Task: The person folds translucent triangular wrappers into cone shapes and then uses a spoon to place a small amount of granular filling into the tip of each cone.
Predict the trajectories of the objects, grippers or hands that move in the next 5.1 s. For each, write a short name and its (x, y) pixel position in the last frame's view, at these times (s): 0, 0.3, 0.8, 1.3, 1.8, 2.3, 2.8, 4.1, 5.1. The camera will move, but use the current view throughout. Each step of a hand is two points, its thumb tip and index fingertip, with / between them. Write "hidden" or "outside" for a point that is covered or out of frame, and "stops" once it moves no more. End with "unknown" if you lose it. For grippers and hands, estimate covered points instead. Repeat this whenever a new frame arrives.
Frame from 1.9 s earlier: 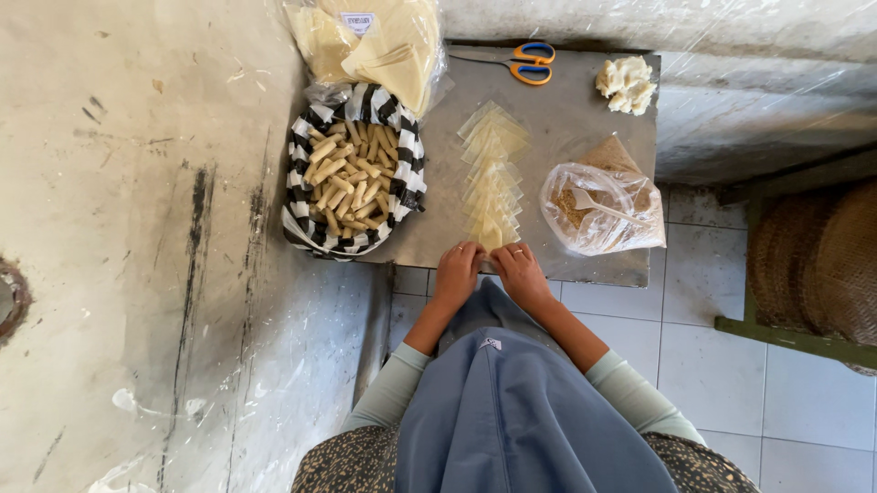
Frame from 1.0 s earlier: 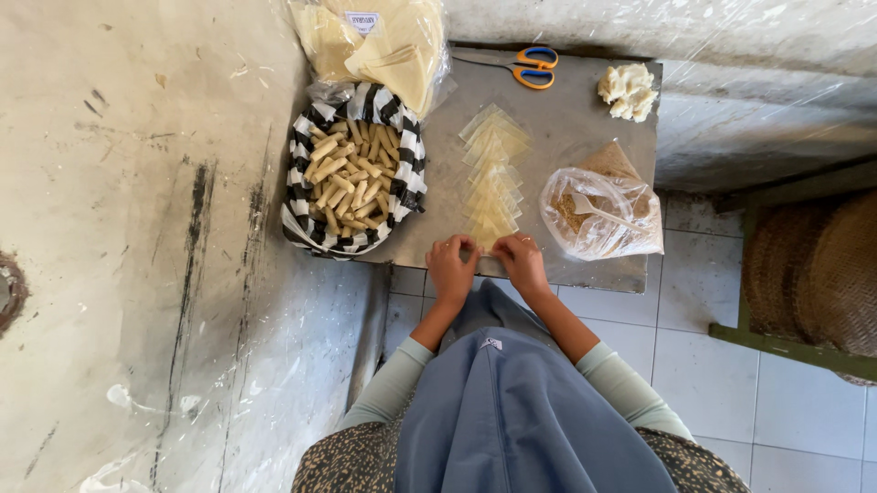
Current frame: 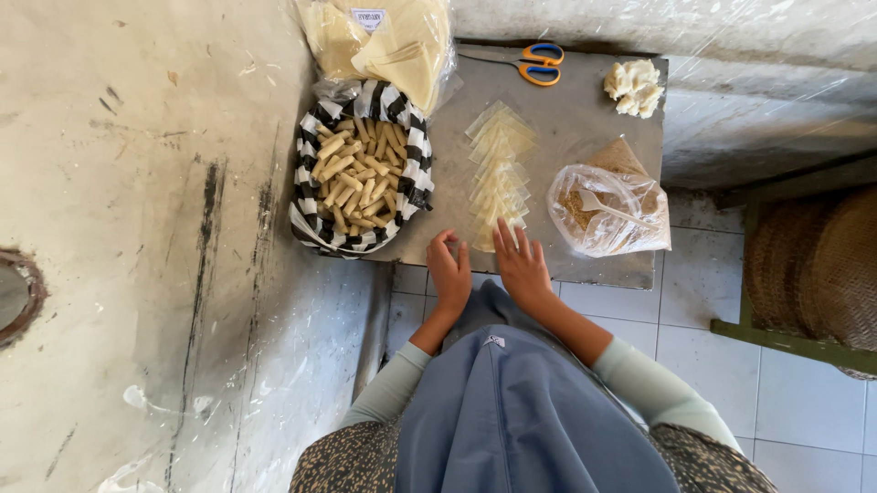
white plastic spoon: (607, 210) (607, 210) (627, 213) (602, 227) (531, 247) (549, 244) (613, 221) stops
thin pastry wrapper: (486, 246) (495, 233) (415, 182) hidden hidden hidden hidden hidden hidden
thin pastry wrapper: hidden (506, 241) (506, 241) (506, 241) (506, 241) (506, 241) (488, 254) (483, 248) (482, 241)
left hand: (466, 243)/(453, 230) (494, 245)/(488, 228) (411, 190)/(405, 187) (483, 244)/(468, 236) (488, 246)/(479, 244) (488, 252)/(479, 240) (468, 262)/(461, 250) (475, 254)/(470, 250) (477, 245)/(468, 242)
right hand: (507, 258)/(498, 229) (549, 240)/(545, 202) (641, 214)/(632, 212) (640, 236)/(624, 238) (551, 254)/(544, 250) (585, 241)/(570, 243) (633, 223)/(624, 220) (488, 260)/(490, 241) (489, 246)/(493, 242)

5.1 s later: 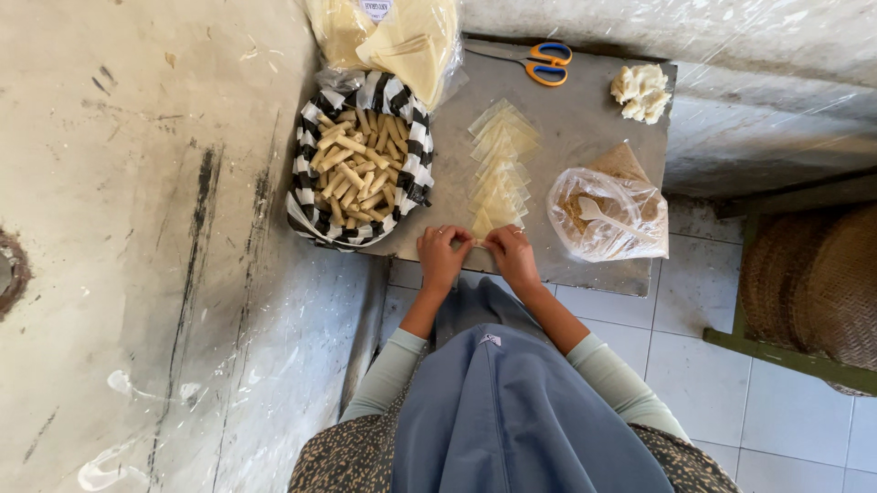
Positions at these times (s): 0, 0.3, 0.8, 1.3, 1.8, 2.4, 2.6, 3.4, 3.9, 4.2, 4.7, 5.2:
white plastic spoon: (608, 220) (608, 220) (608, 220) (608, 220) (617, 217) (610, 221) (567, 218) (542, 228) (614, 222) (619, 216) stops
thin pastry wrapper: (478, 238) (474, 241) (477, 243) (472, 220) (445, 187) hidden hidden hidden hidden hidden hidden hidden
left hand: (473, 243)/(464, 240) (470, 247)/(464, 243) (466, 242)/(453, 228) (474, 227)/(469, 215) (440, 198)/(437, 191) (459, 220)/(453, 209) (472, 231)/(464, 219) (479, 230)/(469, 215) (486, 233)/(469, 216) (485, 231)/(475, 216) (485, 240)/(483, 217) (486, 219)/(484, 213)
right hand: (485, 245)/(489, 241) (484, 249)/(488, 242) (494, 265)/(484, 242) (534, 231)/(549, 199) (643, 218)/(635, 221) (648, 230)/(639, 233) (603, 220)/(595, 222) (567, 242)/(567, 240) (642, 228)/(673, 218) (544, 244)/(549, 235) (506, 231)/(511, 215) (497, 221)/(498, 212)

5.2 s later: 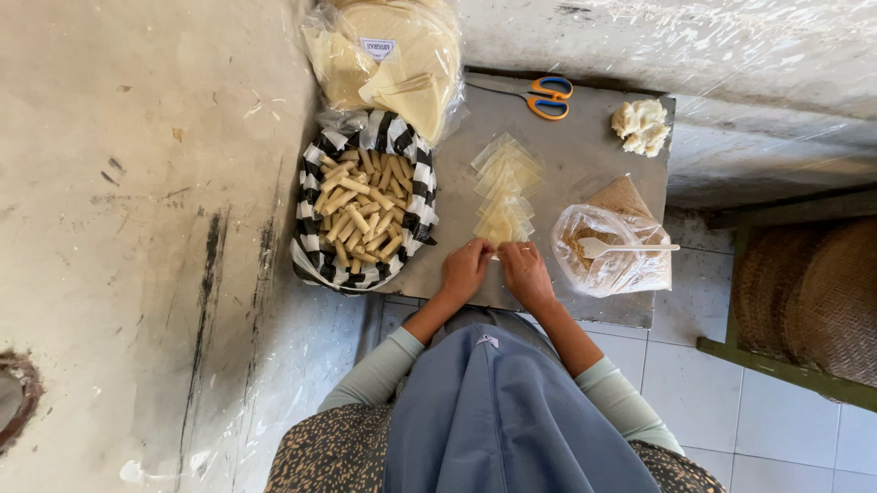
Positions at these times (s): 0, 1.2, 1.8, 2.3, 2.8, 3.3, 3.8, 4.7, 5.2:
white plastic spoon: (623, 248) (623, 248) (623, 248) (623, 250) (615, 246) (634, 250) (603, 240) (524, 252) (620, 250)
thin pastry wrapper: (495, 249) (500, 247) (505, 228) (505, 214) (509, 213) (507, 214) (510, 212) (467, 184) (331, 197)
left hand: (490, 254)/(488, 248) (492, 247)/(485, 244) (478, 226)/(471, 216) (508, 219)/(506, 208) (506, 219)/(508, 207) (504, 218)/(505, 209) (505, 218)/(506, 207) (458, 189)/(473, 185) (327, 204)/(328, 194)
right hand: (501, 257)/(503, 248) (510, 248)/(509, 245) (513, 225)/(509, 191) (640, 242)/(685, 244) (645, 234)/(641, 240) (667, 251)/(661, 253) (647, 243)/(638, 241) (532, 255)/(532, 252) (646, 249)/(648, 247)

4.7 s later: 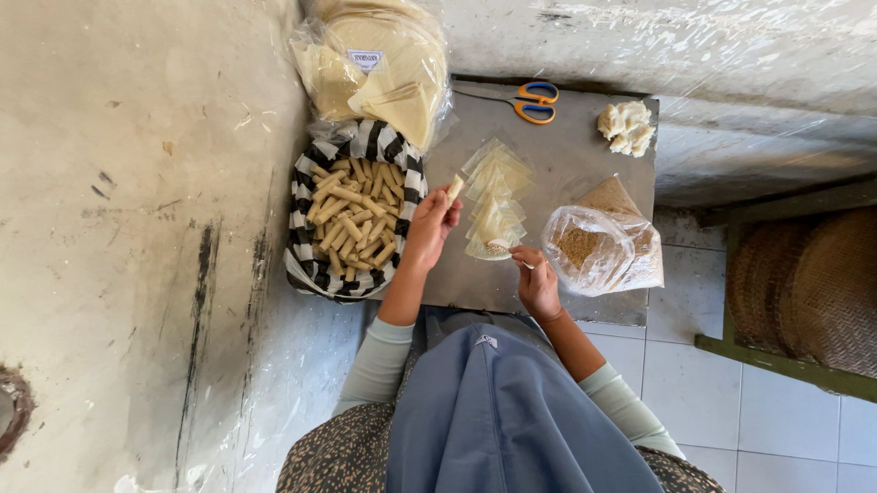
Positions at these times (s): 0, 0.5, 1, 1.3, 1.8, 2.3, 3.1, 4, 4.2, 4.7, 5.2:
white plastic spoon: (513, 255) (606, 248) stops
thin pastry wrapper: (454, 190) (318, 210) hidden hidden hidden hidden hidden hidden hidden hidden hidden
left hand: (445, 195)/(459, 191) (314, 216)/(315, 207) (428, 237)/(423, 231) (473, 253)/(460, 244) (483, 258)/(473, 242) (487, 264)/(485, 250) (486, 239)/(477, 230) (483, 239)/(478, 235) (482, 245)/(477, 242) (477, 255)/(466, 243) (480, 249)/(475, 232)
right hand: (521, 257)/(520, 254) (631, 246)/(632, 243) (589, 244)/(602, 238) (507, 253)/(520, 240) (506, 253)/(513, 239) (497, 263)/(501, 250) (502, 242)/(504, 238) (501, 242)/(502, 235) (501, 246)/(500, 241) (512, 282)/(499, 260) (529, 248)/(521, 209)

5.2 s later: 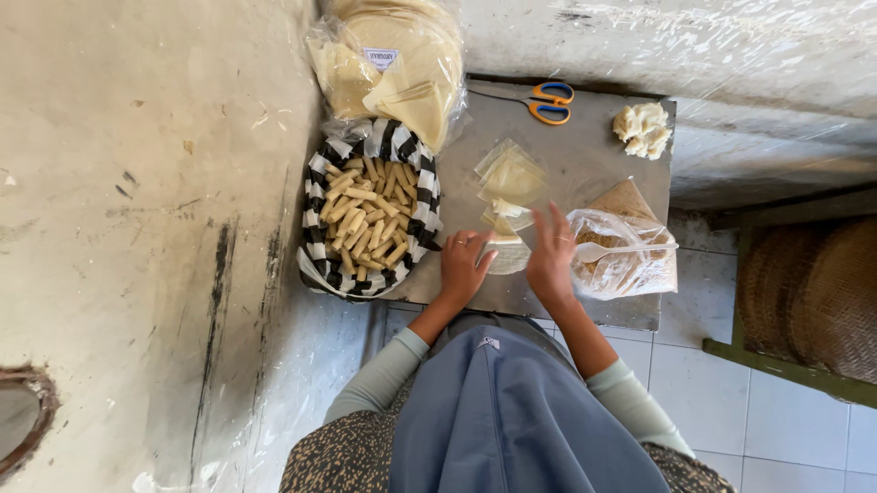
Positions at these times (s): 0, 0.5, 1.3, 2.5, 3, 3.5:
white plastic spoon: (619, 249) (622, 251) (641, 259) (531, 235) (628, 245) (622, 250)
thin pastry wrapper: (502, 240) (513, 232) (504, 218) hidden hidden hidden
thin pastry wrapper: (508, 259) (508, 259) (508, 259) (508, 259) (501, 239) (486, 268)
left hand: (495, 253)/(491, 235) (505, 241)/(505, 228) (497, 228)/(495, 216) (387, 210)/(379, 194) (493, 285)/(489, 259) (466, 290)/(461, 282)
right hand: (544, 253)/(538, 214) (657, 237)/(674, 233) (690, 262)/(677, 264) (538, 235)/(543, 232) (678, 250)/(676, 245) (653, 247)/(686, 251)

